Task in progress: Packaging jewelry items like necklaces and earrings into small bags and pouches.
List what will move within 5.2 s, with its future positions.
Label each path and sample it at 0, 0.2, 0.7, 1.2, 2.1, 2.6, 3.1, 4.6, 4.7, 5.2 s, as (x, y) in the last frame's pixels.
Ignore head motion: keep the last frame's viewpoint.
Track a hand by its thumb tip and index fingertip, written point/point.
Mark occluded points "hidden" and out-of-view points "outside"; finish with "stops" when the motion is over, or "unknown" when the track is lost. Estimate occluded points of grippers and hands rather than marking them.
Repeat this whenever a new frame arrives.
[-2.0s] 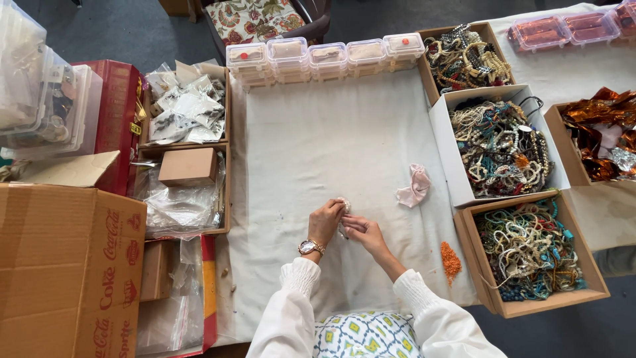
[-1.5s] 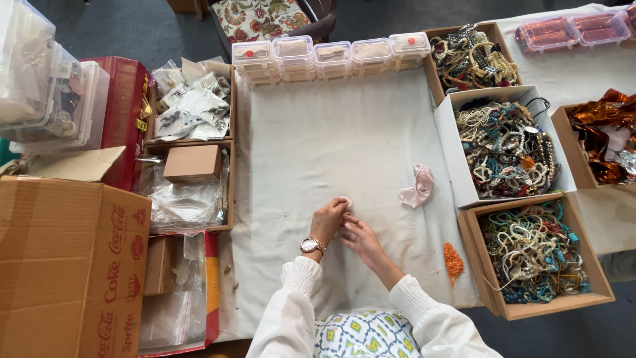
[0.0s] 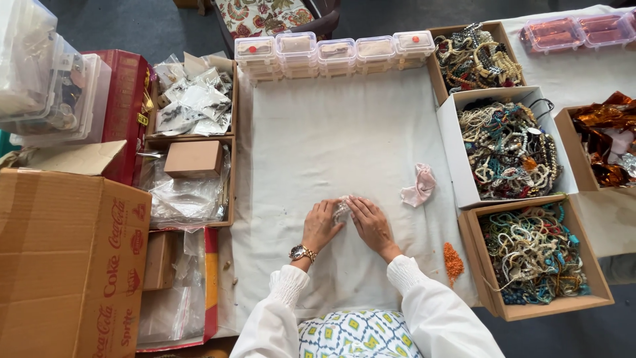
small clear plastic bag: hidden hidden hidden hidden hidden hidden hidden (305, 229) (323, 217) (313, 224)
left hand: (343, 223)/(336, 199) (329, 216)/(330, 208) (337, 196)/(335, 192) (338, 200)/(342, 188) (339, 209)/(342, 200) unknown

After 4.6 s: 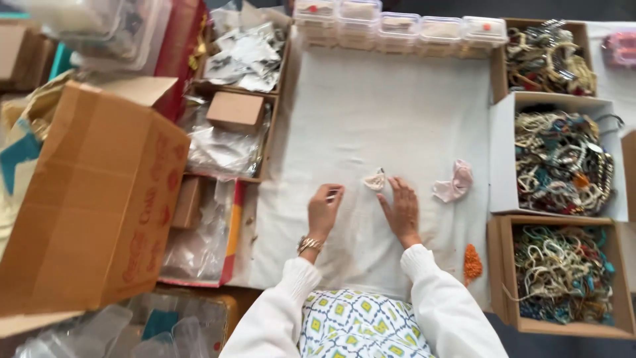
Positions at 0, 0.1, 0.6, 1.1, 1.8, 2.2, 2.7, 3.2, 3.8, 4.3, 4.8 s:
white bead necklace: (375, 181) (375, 181) (375, 189) (378, 191) (382, 193) (382, 196) (386, 194) (386, 194) (388, 195) (382, 197) (381, 196)
small clear plastic bag: (335, 194) (355, 186) (342, 191) (341, 190) (337, 189) (337, 189) (337, 189) (341, 189) (339, 185) (353, 175) (353, 177)
left hand: (342, 193)/(340, 189) (361, 199)/(358, 192) (363, 205)/(361, 197) (363, 202)/(359, 193) (376, 192)/(375, 184) (383, 190)/(379, 185) (385, 200)/(388, 189) (366, 189)/(363, 186) (363, 195)/(360, 194) (369, 190)/(364, 188) (372, 191)/(367, 187)
right hand: (378, 196)/(391, 178) (377, 196)/(392, 176) (373, 196)/(377, 178) (378, 200)/(376, 185) (385, 190)/(384, 181) (388, 189)/(382, 180) (393, 188)/(384, 181) (398, 184)/(389, 181) (395, 188)/(390, 182) (389, 189)/(381, 183) (389, 189)/(380, 185)

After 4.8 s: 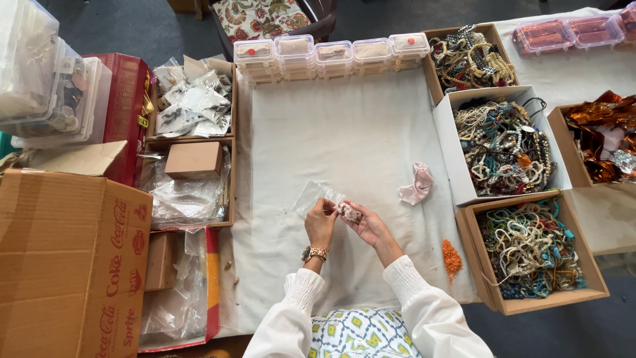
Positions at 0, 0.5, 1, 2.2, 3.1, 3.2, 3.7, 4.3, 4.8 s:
small clear plastic bag: (318, 199) (342, 201) (328, 193) (326, 197) (331, 196) (334, 196) (348, 199) (350, 194) (349, 192)
left hand: (337, 209)/(332, 206) (344, 208)/(341, 205) (343, 206)/(339, 204) (346, 220)/(340, 208) (340, 210)/(338, 202) (342, 212)/(338, 203) (336, 202)/(333, 197) (339, 211)/(335, 200) (342, 209)/(338, 197)
right hand: (354, 203)/(345, 201) (359, 199)/(348, 202) (356, 196)/(345, 200) (349, 205)/(349, 202) (350, 206)/(353, 194) (355, 204)/(353, 196) (355, 192)/(358, 181) (358, 196)/(356, 195) (356, 198)/(353, 192)

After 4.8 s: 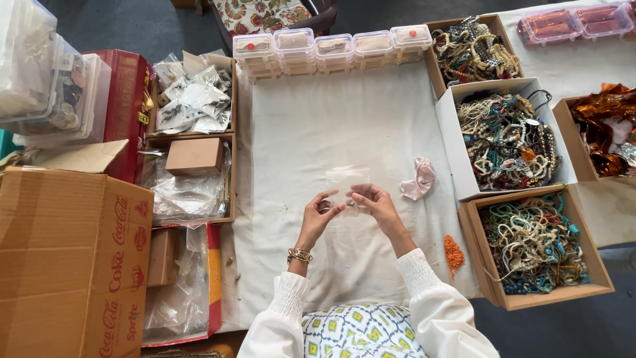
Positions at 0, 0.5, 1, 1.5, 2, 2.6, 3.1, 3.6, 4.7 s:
left hand: (342, 206)/(338, 193) (332, 204)/(329, 209) (337, 207)/(339, 199) (334, 202)/(336, 200) (342, 215)/(339, 207) (342, 200)/(340, 197) (334, 199)/(334, 197) (334, 204)/(334, 195) (336, 207)/(328, 208)

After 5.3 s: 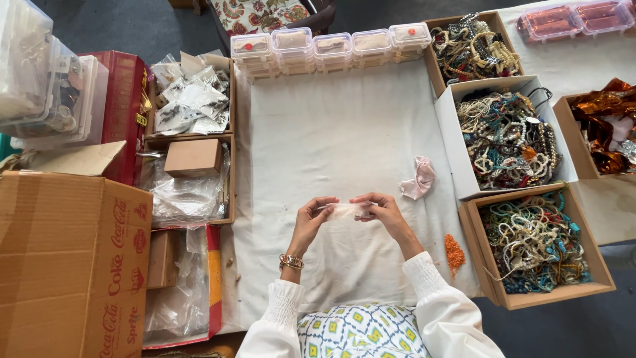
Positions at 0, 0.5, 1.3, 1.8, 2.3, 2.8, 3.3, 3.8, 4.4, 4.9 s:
white bead necklace: (345, 211) (352, 215) (353, 214) (332, 206) (271, 194) stops
small clear plastic bag: (345, 210) (352, 215) (353, 214) (332, 206) (271, 194) stops
pink satin scrunchie: (420, 179) (420, 179) (420, 179) (420, 179) (420, 179) (420, 179) (420, 179) (403, 180) (405, 193) (371, 181)
left hand: (333, 208)/(335, 200) (343, 221)/(339, 201) (343, 217)/(342, 213) (322, 208)/(322, 209) (266, 198)/(262, 199) (316, 220)/(303, 202) (339, 235)/(325, 209) (341, 234)/(328, 209) (321, 294)/(314, 277) (220, 345)/(217, 342)
right hand: (363, 202)/(355, 201) (366, 203)/(359, 205) (360, 204)/(357, 201) (363, 204)/(359, 199) (363, 208)/(357, 204) (360, 211)/(354, 207) (391, 198)/(392, 190) (405, 191)/(402, 179) (406, 208)/(400, 194) (383, 194)/(374, 183)

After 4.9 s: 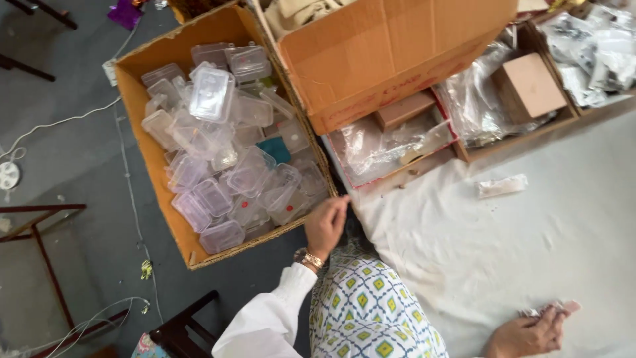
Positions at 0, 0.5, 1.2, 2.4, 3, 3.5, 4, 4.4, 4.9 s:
pink satin scrunchie: (553, 311) (550, 302) (548, 306) (545, 314) (540, 313) (535, 316) (537, 317) (538, 323) (542, 337)
beige drawstring pouch: hidden hidden hidden hidden hidden (405, 8) outside (505, 238) (499, 248)
Coca-Cola cardboard box: (378, 45) (378, 45) (358, 30) (387, 34) stops
left hand: (345, 206)/(346, 201) (348, 146)/(351, 138) (350, 100)/(338, 95) (380, 16)/(370, 14) (405, 5)/outside (387, 56)/(411, 19) outside (484, 263)/(506, 255) (470, 273)/(489, 259)
right hand: (537, 326)/(548, 313) (535, 312)/(547, 300) (532, 316)/(544, 305) (526, 323)/(544, 311) (522, 320)/(539, 310) (518, 322)/(535, 311) (518, 324)/(536, 314) (516, 323)/(552, 331) unknown

